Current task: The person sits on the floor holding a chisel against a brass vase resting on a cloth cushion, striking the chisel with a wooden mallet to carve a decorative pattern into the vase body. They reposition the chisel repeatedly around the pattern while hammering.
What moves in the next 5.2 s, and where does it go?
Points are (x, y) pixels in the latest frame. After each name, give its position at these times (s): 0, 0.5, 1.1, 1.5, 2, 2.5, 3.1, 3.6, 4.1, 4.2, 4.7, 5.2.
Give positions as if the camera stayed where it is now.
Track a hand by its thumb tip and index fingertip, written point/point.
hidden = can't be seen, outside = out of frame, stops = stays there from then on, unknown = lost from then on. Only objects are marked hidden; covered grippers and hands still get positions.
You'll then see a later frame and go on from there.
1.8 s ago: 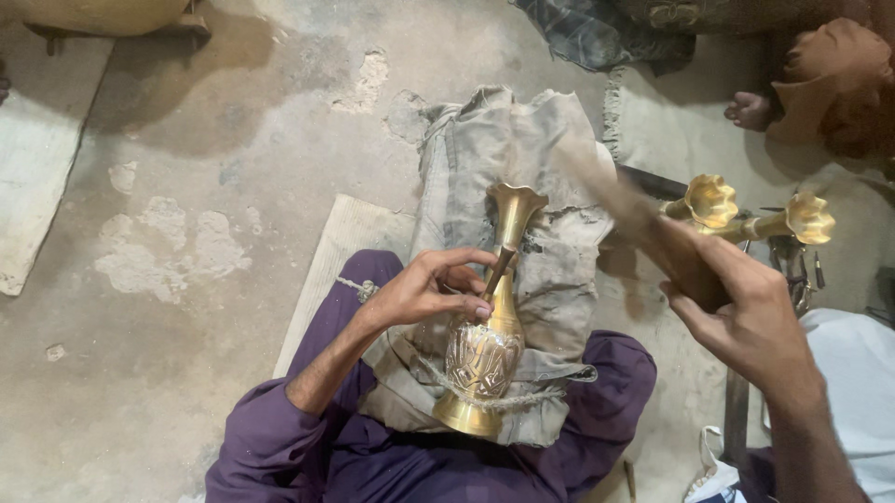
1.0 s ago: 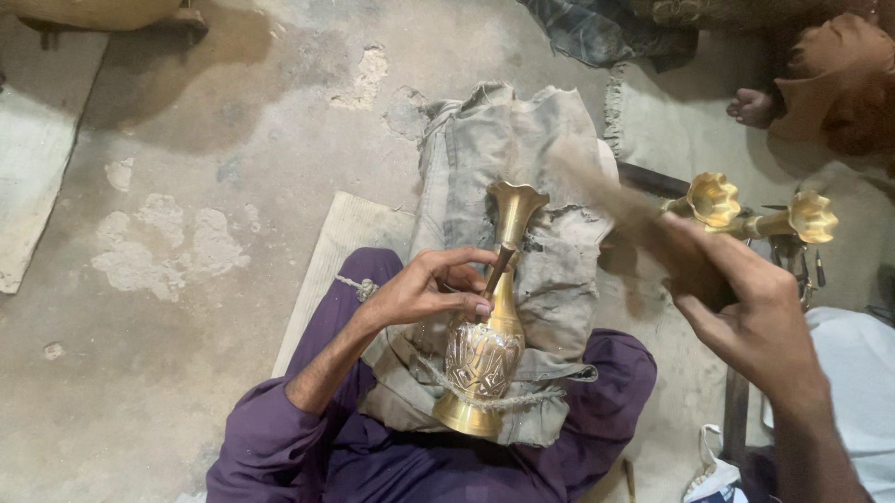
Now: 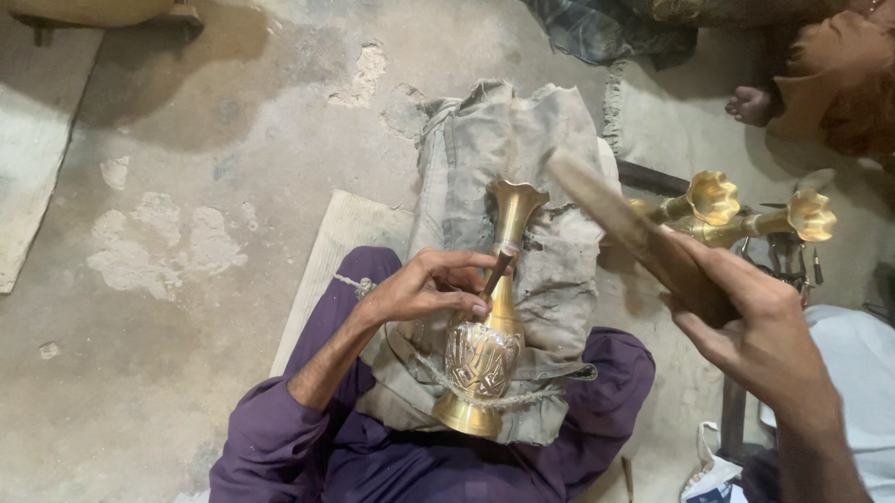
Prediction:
small metal chisel: (495, 277) (490, 273) (455, 263) (465, 271) (421, 268) (423, 293) (469, 290) (483, 286) (483, 281) stops
wooden stick mallet: (649, 242) (630, 275) (646, 356) (614, 298) (549, 314) (502, 322) (629, 340) (567, 313) (614, 287) (615, 286) (626, 297) (638, 281)
engraved brass vase: (491, 324) (491, 324) (491, 324) (491, 324) (491, 324) (493, 312) (494, 310) (490, 304) stops
left hand: (480, 310)/(504, 266) (477, 305)/(502, 263) (457, 294)/(461, 248) (469, 303)/(468, 253) (442, 290)/(426, 253) (448, 314)/(424, 279) (472, 313)/(471, 265) (475, 309)/(486, 270) (478, 306)/(486, 265) stops
right hand: (670, 312)/(653, 239) (660, 323)/(655, 248) (536, 395)/(551, 380) (589, 369)/(611, 323) (535, 383)/(551, 351) (494, 380)/(510, 353) (531, 367)/(547, 358) (581, 355)/(589, 296) (640, 331)/(640, 264) (643, 326)/(627, 266) (650, 330)/(634, 268) (657, 324)/(657, 263)

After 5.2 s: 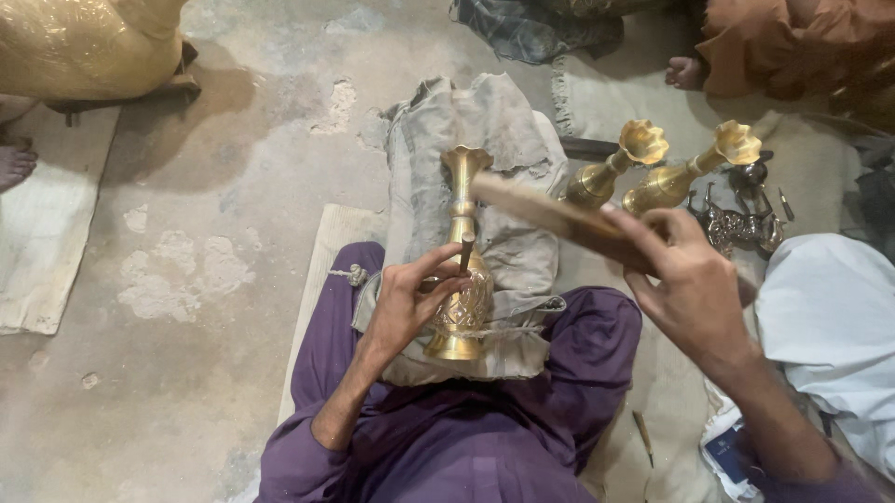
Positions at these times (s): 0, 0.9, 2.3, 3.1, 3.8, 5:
wooden stick mallet: (598, 235) (596, 241) (598, 240) (604, 253) (607, 259) (607, 242)
right hand: (626, 272)/(609, 214) (619, 260)/(587, 210) (625, 268)/(603, 213) (637, 267)/(604, 213) (640, 274)/(605, 218) (639, 255)/(608, 207)

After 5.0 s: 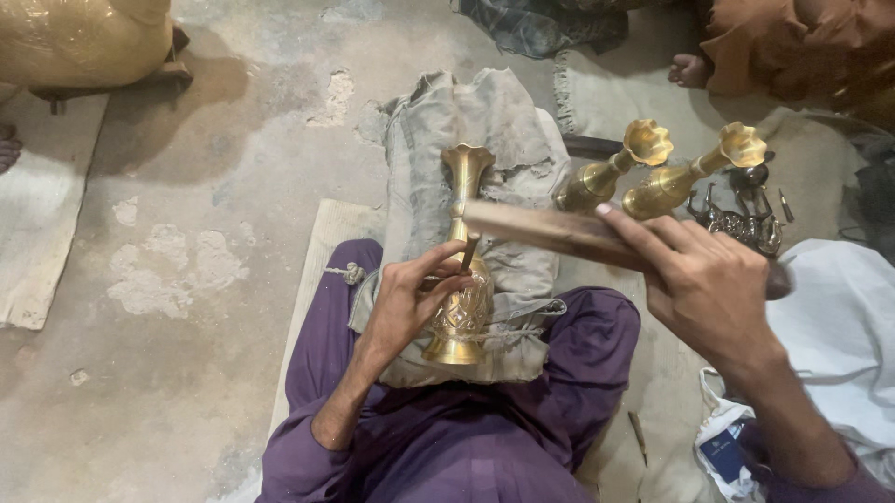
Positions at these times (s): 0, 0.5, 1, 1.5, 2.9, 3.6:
small metal chisel: (467, 257) (465, 258) (465, 258) (448, 256) (463, 252) (470, 248)
wooden stick mallet: (608, 243) (606, 249) (607, 254) (616, 260) (606, 228) (598, 254)
left hand: (465, 283)/(467, 240) (466, 283)/(465, 241) (466, 282)/(462, 242) (451, 265)/(454, 237) (458, 275)/(463, 234) (464, 275)/(468, 232)
right hand: (640, 257)/(610, 208) (638, 264)/(607, 210) (645, 273)/(598, 216) (649, 279)/(614, 228) (616, 261)/(605, 199) (631, 289)/(597, 223)

